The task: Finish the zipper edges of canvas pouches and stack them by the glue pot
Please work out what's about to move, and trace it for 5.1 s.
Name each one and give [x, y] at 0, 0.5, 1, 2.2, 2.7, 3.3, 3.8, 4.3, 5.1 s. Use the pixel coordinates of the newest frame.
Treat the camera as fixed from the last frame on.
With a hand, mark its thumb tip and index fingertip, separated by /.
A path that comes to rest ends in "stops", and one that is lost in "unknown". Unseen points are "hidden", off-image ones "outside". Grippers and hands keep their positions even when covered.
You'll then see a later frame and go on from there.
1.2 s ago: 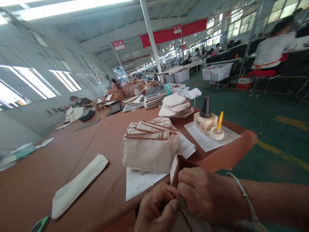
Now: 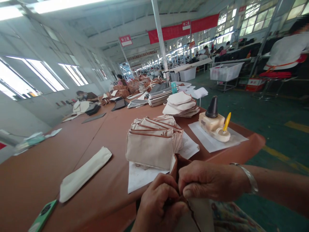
cream canvas pouch with brown lining: [192, 209] [192, 213] [208, 214] [179, 214] [188, 201] [189, 202] [188, 204] [183, 205] [192, 213]
left hand: [185, 207]/[179, 208] [184, 199]/[180, 210] unknown
right hand: [188, 197]/[188, 200] [188, 201]/[190, 201] [197, 166]/[196, 164] [181, 196]/[183, 193] [180, 180]/[187, 184] [181, 189]/[185, 187] [182, 187]/[182, 185] [187, 192]/[186, 195] [190, 205]/[196, 208]

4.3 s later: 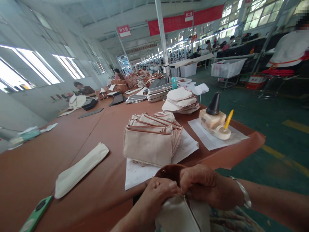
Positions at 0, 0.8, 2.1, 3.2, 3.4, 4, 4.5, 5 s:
cream canvas pouch with brown lining: [182, 209] [192, 220] [194, 206] [193, 205] [195, 207] [199, 206] [198, 207] [195, 211]
left hand: [182, 189]/[179, 203] [189, 212]/[185, 222] [172, 195]/[171, 193] [160, 178]/[165, 181] [174, 184]/[176, 182] [178, 185]/[180, 191] [170, 187]/[177, 188] [183, 186]/[176, 200]
right hand: [188, 196]/[186, 199] [191, 212]/[197, 213] [183, 183]/[186, 192] [186, 185]/[194, 195] [186, 184]/[193, 196] [185, 183]/[196, 193] [188, 185]/[196, 194] [192, 192]/[195, 198]

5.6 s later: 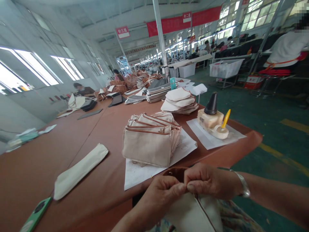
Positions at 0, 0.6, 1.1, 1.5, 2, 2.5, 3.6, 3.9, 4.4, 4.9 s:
cream canvas pouch with brown lining: [192, 209] [187, 208] [134, 175] [162, 122] [177, 95] stops
cream canvas pouch with brown lining: [146, 146] [146, 146] [146, 146] [146, 146] [143, 143] [136, 184] [170, 222] [171, 218] [176, 214] [178, 213]
left hand: [185, 187]/[179, 202] [179, 209]/[174, 218] unknown
right hand: [189, 192]/[193, 196] [185, 206]/[186, 204] [127, 196]/[120, 172] unknown

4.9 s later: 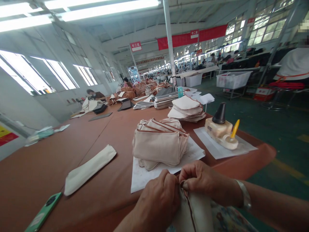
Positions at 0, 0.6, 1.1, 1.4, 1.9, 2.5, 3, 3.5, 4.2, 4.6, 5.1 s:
cream canvas pouch with brown lining: [192, 209] [190, 208] [192, 208] [191, 207] [192, 212] [191, 217] [202, 211] [200, 210] [194, 213] [193, 207] [196, 209]
left hand: [173, 185]/[177, 190] [173, 186]/[177, 188] [172, 185]/[174, 190] [177, 185]/[177, 190] [184, 193]/[187, 201] [192, 195]/[188, 204] [190, 194]/[185, 203] [192, 194]/[185, 202] [184, 199]/[180, 199] [190, 191]/[189, 195] [192, 194]/[190, 195]
right hand: [183, 190]/[183, 190] [185, 188]/[182, 189] [187, 193]/[186, 196] [187, 190]/[188, 190] [189, 189]/[186, 191] [193, 199]/[197, 204] [194, 186]/[196, 198] [195, 185]/[197, 195] [188, 193]/[191, 194] [189, 165]/[191, 174] [201, 191]/[197, 194]

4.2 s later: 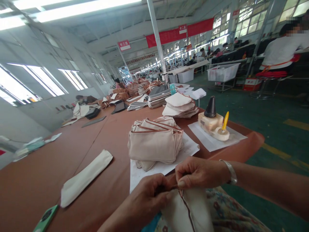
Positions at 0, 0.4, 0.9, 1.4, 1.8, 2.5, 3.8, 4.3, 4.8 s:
cream canvas pouch with brown lining: [187, 209] [186, 204] [189, 205] [194, 204] [191, 208] [194, 213] [194, 213] [160, 228] [180, 216]
left hand: [176, 197]/[173, 197] [181, 189]/[182, 192] [184, 191]/[183, 192] [186, 197]/[184, 203] [185, 205]/[180, 207] [181, 212]/[177, 207] [161, 213]/[150, 225] [137, 231]/[145, 214] [182, 213]/[174, 196]
right hand: [179, 191]/[184, 191] [180, 163]/[183, 171] [192, 187]/[189, 191] [197, 187]/[198, 194] [185, 183]/[186, 190] [191, 198]/[187, 201] [179, 173]/[180, 172] [177, 202]/[181, 195] [182, 197]/[178, 191]

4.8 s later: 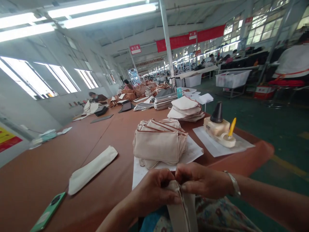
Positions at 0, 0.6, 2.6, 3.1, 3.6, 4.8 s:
cream canvas pouch with brown lining: [182, 208] [183, 194] [186, 200] [191, 198] [192, 199] [194, 201]
left hand: [184, 205]/[177, 191] [182, 184]/[178, 185] [188, 184]/[181, 192] [183, 189]/[183, 194] [183, 190]/[179, 187] [177, 193]/[181, 195]
right hand: [184, 192]/[181, 186] [183, 180]/[183, 184] unknown

